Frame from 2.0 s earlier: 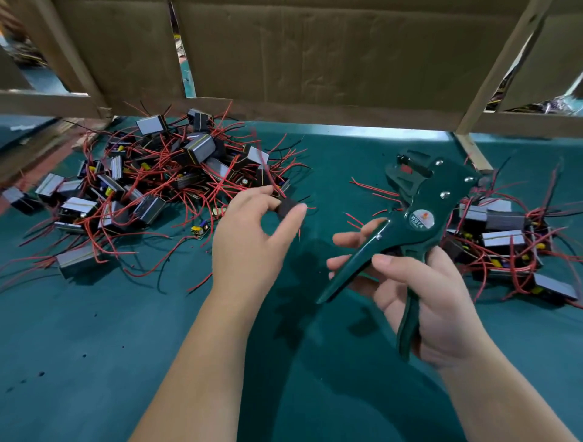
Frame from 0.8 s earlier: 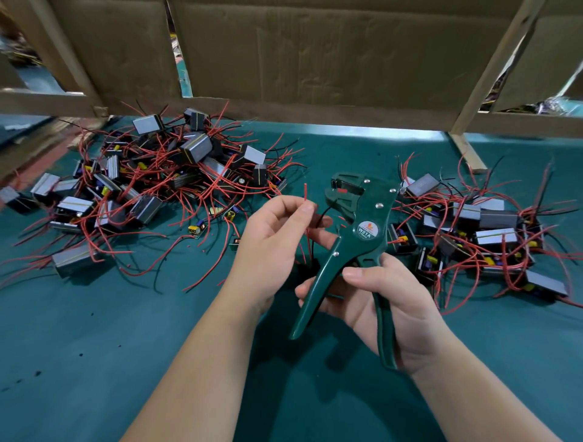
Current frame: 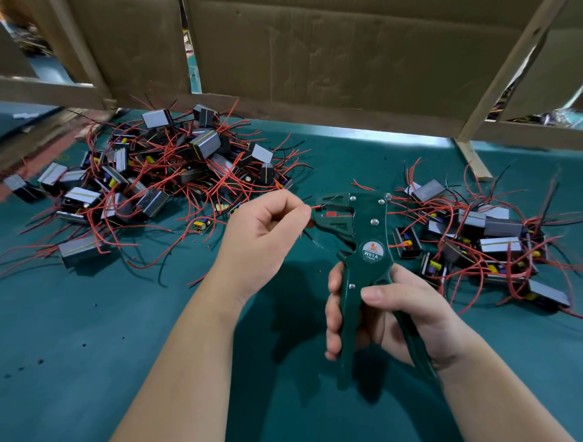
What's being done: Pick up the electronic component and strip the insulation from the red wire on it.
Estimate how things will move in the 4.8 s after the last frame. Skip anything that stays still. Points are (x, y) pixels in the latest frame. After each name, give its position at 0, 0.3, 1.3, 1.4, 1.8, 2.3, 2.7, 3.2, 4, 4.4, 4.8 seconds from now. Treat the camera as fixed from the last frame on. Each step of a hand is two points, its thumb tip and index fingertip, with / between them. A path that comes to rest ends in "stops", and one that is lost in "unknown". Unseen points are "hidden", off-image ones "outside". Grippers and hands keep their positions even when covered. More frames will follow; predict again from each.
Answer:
green wire stripper: (371, 259) (371, 262) (371, 263) (376, 253) (373, 251) (357, 265) (360, 266) (382, 251) (378, 249) (477, 219) (456, 223)
small metal-cased module with red wires: hidden hidden (264, 270) (268, 268) (263, 258) (272, 259) (271, 259) (293, 262) (333, 266) hidden hidden
left hand: (307, 207)/(300, 229) (306, 216)/(302, 235) (299, 210)/(305, 238) (298, 217)/(306, 237) (290, 197)/(290, 212) (305, 208)/(301, 223) (301, 209)/(302, 222) (303, 208)/(321, 217) (213, 181)/(222, 183) (196, 210)/(196, 186) (206, 197)/(210, 202)
right hand: (354, 302)/(325, 287) (355, 304)/(327, 291) (349, 265)/(341, 296) (350, 252)/(343, 288) (371, 258)/(329, 266) (343, 295)/(307, 289) (339, 296)/(312, 293) (344, 259)/(342, 279) (359, 293)/(318, 253) (429, 232)/(435, 221) (415, 239)/(415, 223)

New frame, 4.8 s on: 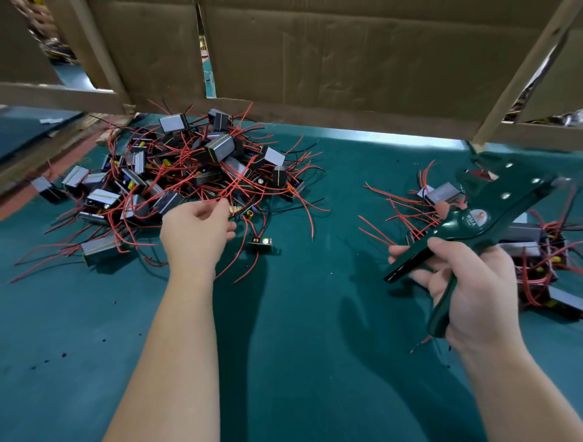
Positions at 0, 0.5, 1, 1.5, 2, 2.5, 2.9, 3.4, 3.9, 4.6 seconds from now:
green wire stripper: (470, 226) (469, 228) (465, 228) (464, 229) (464, 230) (463, 230) (458, 232) (455, 231) (392, 249) (383, 261)
small metal-cased module with red wires: hidden (235, 184) (292, 234) (292, 229) (268, 232) (269, 235) (269, 252) (280, 258) (287, 257) hidden
left hand: (220, 199)/(224, 203) (203, 162)/(208, 151) (254, 201)/(268, 184) (269, 215)/(277, 209) (260, 184)/(258, 168) (260, 191)/(274, 178) (257, 197)/(280, 189) (290, 214)/(285, 191) (307, 207)/(314, 202) (321, 207)/(330, 203)
right hand: (428, 242)/(428, 226) (433, 244)/(427, 213) (434, 245)/(427, 214) (432, 246)/(420, 219) (435, 245)/(422, 217) (437, 244)/(416, 215) (438, 246)/(413, 215) (435, 247)/(406, 214) (397, 272)/(336, 264) (368, 288)/(336, 288)

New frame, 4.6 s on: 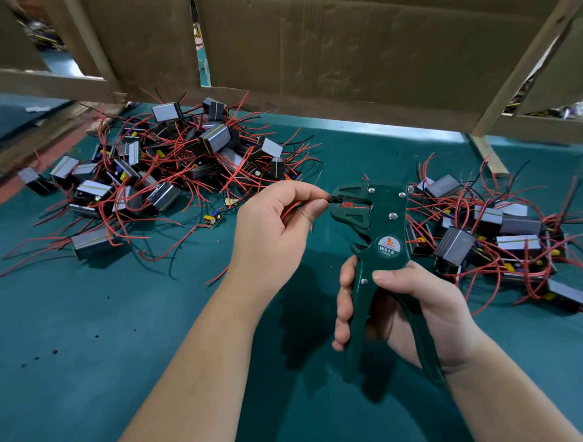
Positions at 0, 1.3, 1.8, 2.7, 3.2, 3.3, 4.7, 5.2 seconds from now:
green wire stripper: (386, 254) (417, 238) (377, 254) (377, 258) (398, 245) (404, 244) (476, 225) (466, 226)
small metal-cased module with red wires: (164, 196) (164, 196) (164, 196) (164, 196) (164, 196) (164, 196) (179, 199) (241, 171)
left hand: (321, 199)/(331, 195) (291, 190)/(297, 192) (318, 195)/(323, 200) (322, 196)/(328, 198) (316, 203)/(331, 187) (321, 221)/(339, 209) (188, 214)/(170, 194) (218, 167)/(215, 164)
right hand: (372, 282)/(337, 282) (404, 238)/(369, 244) (376, 279)/(327, 275) (363, 288)/(328, 282) (369, 250)/(363, 276) (384, 242)/(361, 257) (441, 238)/(432, 215) (435, 240)/(428, 213)

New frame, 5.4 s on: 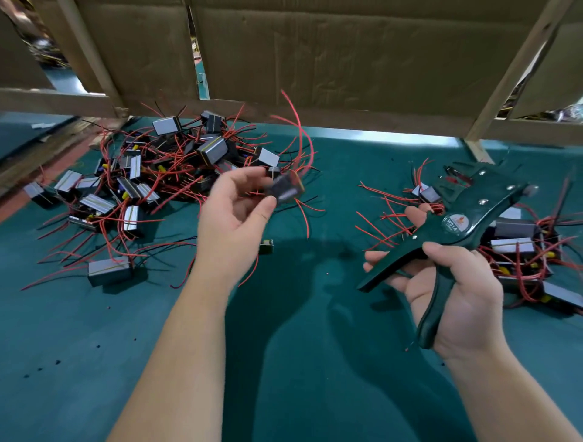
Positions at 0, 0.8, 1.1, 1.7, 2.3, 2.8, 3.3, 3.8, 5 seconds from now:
green wire stripper: (450, 232) (426, 236) (419, 237) (404, 240) (393, 248) (383, 258) (383, 262) (395, 246) (380, 258)
small metal-cased module with red wires: (285, 188) (274, 232) (284, 246) hidden hidden hidden hidden (286, 261) hidden
left hand: (268, 199)/(264, 172) (258, 188)/(169, 130) (299, 198)/(283, 190) (335, 223)/(348, 216) (332, 219)/(333, 222) (321, 213)/(328, 215) (318, 210)/(324, 212) (280, 187)/(297, 192) (304, 200)/(309, 191)
right hand: (424, 248)/(408, 210) (410, 255)/(373, 226) (404, 256)/(365, 226) (408, 260)/(342, 237) (401, 264)/(331, 256) (384, 280)/(337, 281) (370, 288)/(343, 288) (393, 230)/(359, 267) (377, 280)/(330, 271)

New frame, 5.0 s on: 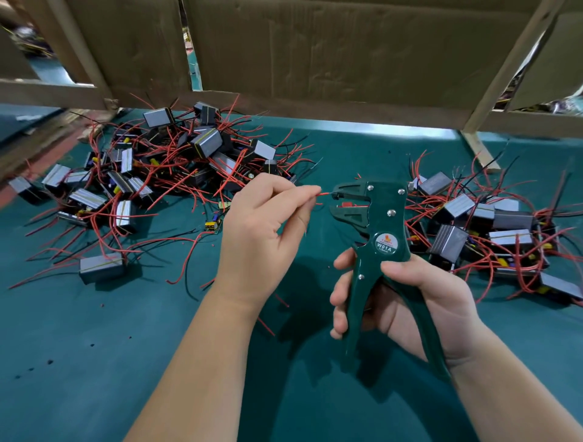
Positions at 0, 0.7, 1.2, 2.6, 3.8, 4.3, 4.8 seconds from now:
green wire stripper: (383, 252) (384, 255) (400, 238) (459, 223) (451, 224) (422, 226) (444, 222)
small metal-cased module with red wires: hidden hidden hidden (213, 181) (303, 248) (283, 243) (281, 245)
left hand: (303, 193)/(309, 184) (316, 203)/(321, 196) (294, 207)/(298, 156) (192, 181)/(214, 181) (328, 254)/(323, 243) (299, 204)/(318, 213) (289, 199)/(314, 199)
right hand: (381, 274)/(331, 266) (367, 268)/(341, 274) (382, 239)/(351, 248) (421, 230)/(418, 198) (416, 239)/(408, 200) (400, 242)/(366, 212) (411, 230)/(417, 225)

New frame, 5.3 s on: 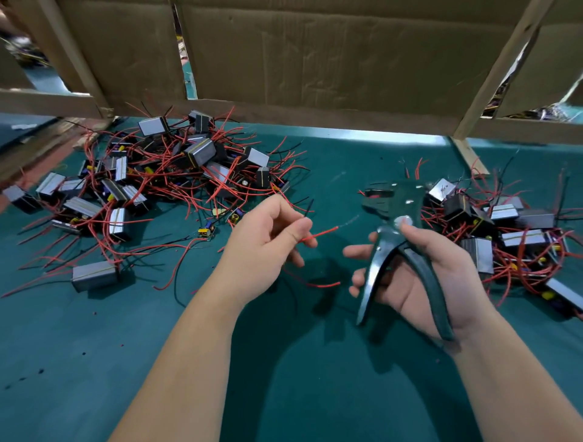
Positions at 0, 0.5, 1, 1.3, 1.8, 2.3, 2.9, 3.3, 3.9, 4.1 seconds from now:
green wire stripper: (398, 232) (376, 254) (370, 263) (368, 261) (376, 261) (374, 254) (389, 245) (364, 249) (392, 231) (383, 232)
left hand: (304, 219)/(299, 227) (302, 208)/(310, 228) (294, 190)/(305, 211) (298, 189)/(308, 214) (306, 198)/(309, 213) (311, 213)/(316, 214) (303, 230)/(305, 232) (284, 205)/(293, 212) (274, 198)/(282, 203) (277, 200)/(284, 205)
right hand: (394, 229)/(367, 243) (368, 272)/(327, 271) (363, 287)/(323, 281) (362, 287)/(320, 278) (359, 279)/(334, 281) (359, 244)/(335, 277) (385, 261)/(356, 252) (354, 250)/(317, 256) (395, 224)/(363, 231) (381, 233)/(344, 231)

